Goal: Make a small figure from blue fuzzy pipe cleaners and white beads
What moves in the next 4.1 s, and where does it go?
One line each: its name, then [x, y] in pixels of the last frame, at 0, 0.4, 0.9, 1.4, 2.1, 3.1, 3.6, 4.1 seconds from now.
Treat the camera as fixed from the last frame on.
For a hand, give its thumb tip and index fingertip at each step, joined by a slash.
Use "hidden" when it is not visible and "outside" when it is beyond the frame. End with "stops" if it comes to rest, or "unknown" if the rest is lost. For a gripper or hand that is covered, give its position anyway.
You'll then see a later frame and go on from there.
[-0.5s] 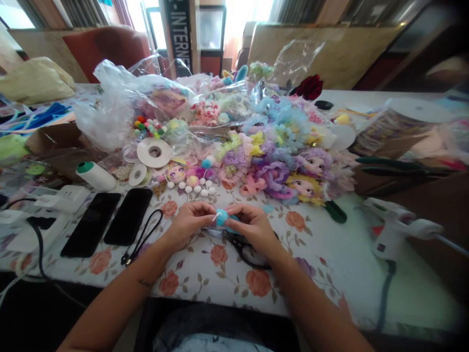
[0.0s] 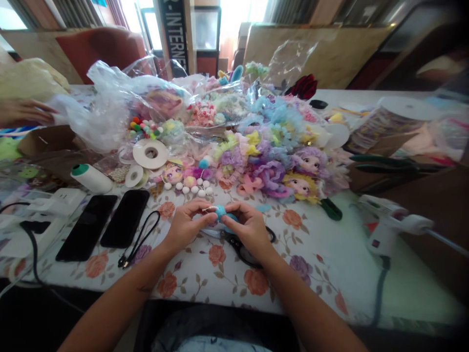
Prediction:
left hand: [216, 213]/[216, 211] [217, 216]/[216, 212] [217, 215]/[213, 210] [211, 206]/[211, 205] [206, 202]/[213, 203] [216, 214]/[215, 215] [218, 216]/[222, 213] [211, 207]/[215, 210]

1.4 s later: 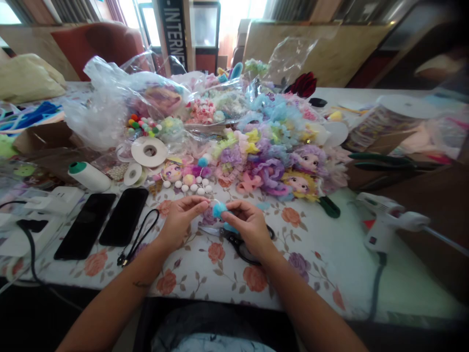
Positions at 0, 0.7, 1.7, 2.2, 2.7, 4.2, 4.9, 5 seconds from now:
blue fuzzy pipe cleaner with white beads: [219, 210] [220, 210] [220, 213] [220, 216] stops
left hand: [211, 204]/[211, 203] [206, 200]/[213, 201] [216, 212]/[215, 213] [218, 214]/[222, 211] [211, 205]/[214, 208] [218, 216]/[220, 212] [219, 214]/[217, 211] [219, 213]/[218, 209]
right hand: [221, 213]/[226, 211] [221, 214]/[225, 211] [220, 216]/[221, 212] [222, 216]/[224, 207] [222, 216]/[224, 210] [224, 220]/[216, 206] [225, 219]/[215, 204] [226, 218]/[216, 203]

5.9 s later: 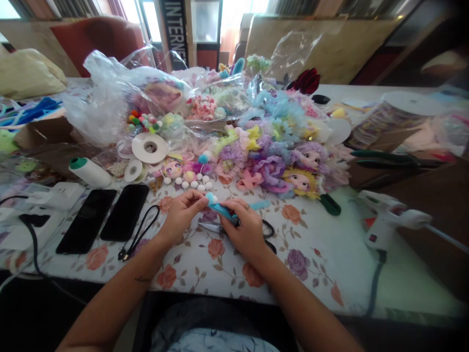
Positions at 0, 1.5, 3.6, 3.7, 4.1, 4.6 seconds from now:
blue fuzzy pipe cleaner with white beads: [218, 207] [208, 218] [201, 211] [200, 211] [197, 209] [196, 208]
white hot glue gun: [388, 213] [388, 213] [395, 215] [395, 215] [241, 218] [239, 224]
left hand: [209, 198]/[206, 203] [215, 208]/[216, 200] [196, 192]/[193, 189] [196, 191]/[192, 189] [195, 189]/[192, 189] [197, 191]/[194, 192]
right hand: [224, 211]/[219, 205] [229, 202]/[225, 204] [366, 221]/[381, 234] [352, 220]/[355, 227] [233, 234]/[229, 233] [230, 233]/[229, 243]

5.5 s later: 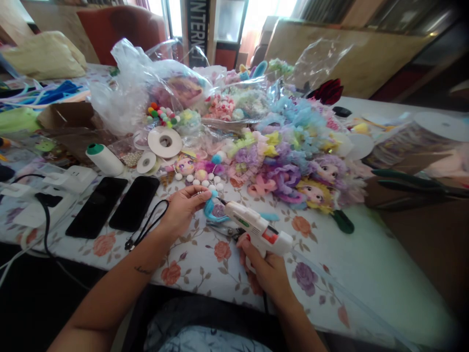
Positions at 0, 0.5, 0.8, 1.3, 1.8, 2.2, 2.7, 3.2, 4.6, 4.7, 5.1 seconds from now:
white hot glue gun: [259, 230] [257, 232] [254, 231] [259, 229] [254, 232] [257, 231] [257, 232] [252, 233] [262, 231] [261, 232] [292, 230]
right hand: [242, 237]/[240, 246] [240, 239]/[236, 242] [239, 239]/[240, 255] [242, 236]/[238, 241] [238, 239]/[236, 247] [241, 238]/[239, 251] [241, 238]/[240, 253] [238, 241]/[241, 259] [243, 237]/[239, 247] [243, 237]/[238, 242] [268, 235]/[257, 230]

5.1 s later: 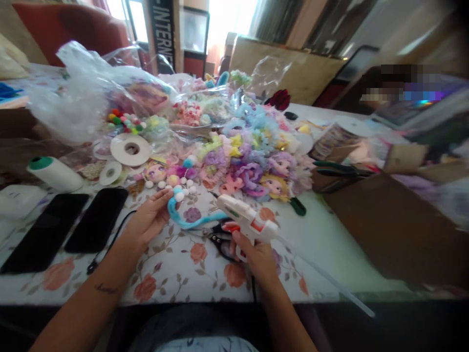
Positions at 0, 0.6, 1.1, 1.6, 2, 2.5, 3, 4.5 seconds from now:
blue fuzzy pipe cleaner with white beads: [176, 216] [176, 218] [175, 213] [178, 205] [186, 204] [188, 207] [192, 207] [193, 213]
white hot glue gun: [248, 219] [345, 215] [334, 214] stops
left hand: [177, 191]/[173, 189] [179, 194]/[176, 192] [179, 192]/[174, 193] [175, 190]/[170, 191] [179, 194]/[175, 194] [183, 197]/[183, 192] [186, 200]/[186, 196] [189, 212]/[187, 204]
right hand: [236, 228]/[228, 225] [327, 216]/[329, 224] [269, 220]/[269, 219] [175, 206]/[187, 197] [185, 208]/[185, 201] [189, 207]/[187, 206] [193, 206]/[190, 206] [195, 214]/[193, 213]

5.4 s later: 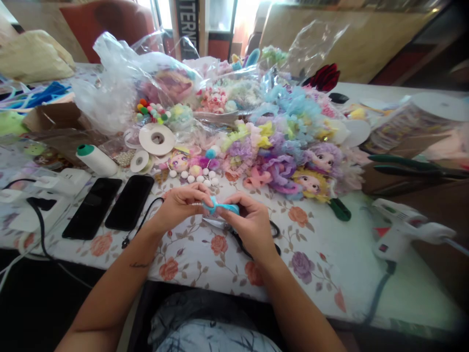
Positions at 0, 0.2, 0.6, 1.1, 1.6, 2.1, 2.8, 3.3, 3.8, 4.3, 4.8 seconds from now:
blue fuzzy pipe cleaner with white beads: [219, 206] [218, 205] [216, 208] [212, 211] [215, 209] [218, 205] [216, 208] [219, 207] [218, 205] [221, 205] [234, 211]
left hand: [212, 212]/[211, 206] [211, 205]/[211, 198] [215, 217]/[211, 196] [212, 214]/[207, 200] [211, 213]/[208, 203] [213, 210]/[213, 199] [215, 212]/[209, 198] [213, 212]/[210, 200] [214, 209]/[210, 199] [216, 210]/[212, 201] [225, 208]/[228, 200]
right hand: [216, 207]/[223, 210] [220, 205]/[222, 208] [219, 209]/[218, 211] [217, 216]/[214, 215] [221, 211]/[219, 213] [217, 207]/[225, 210] [220, 212]/[218, 213] [222, 208]/[223, 212] [217, 203]/[223, 206] [219, 203]/[226, 206] [232, 206]/[237, 207]

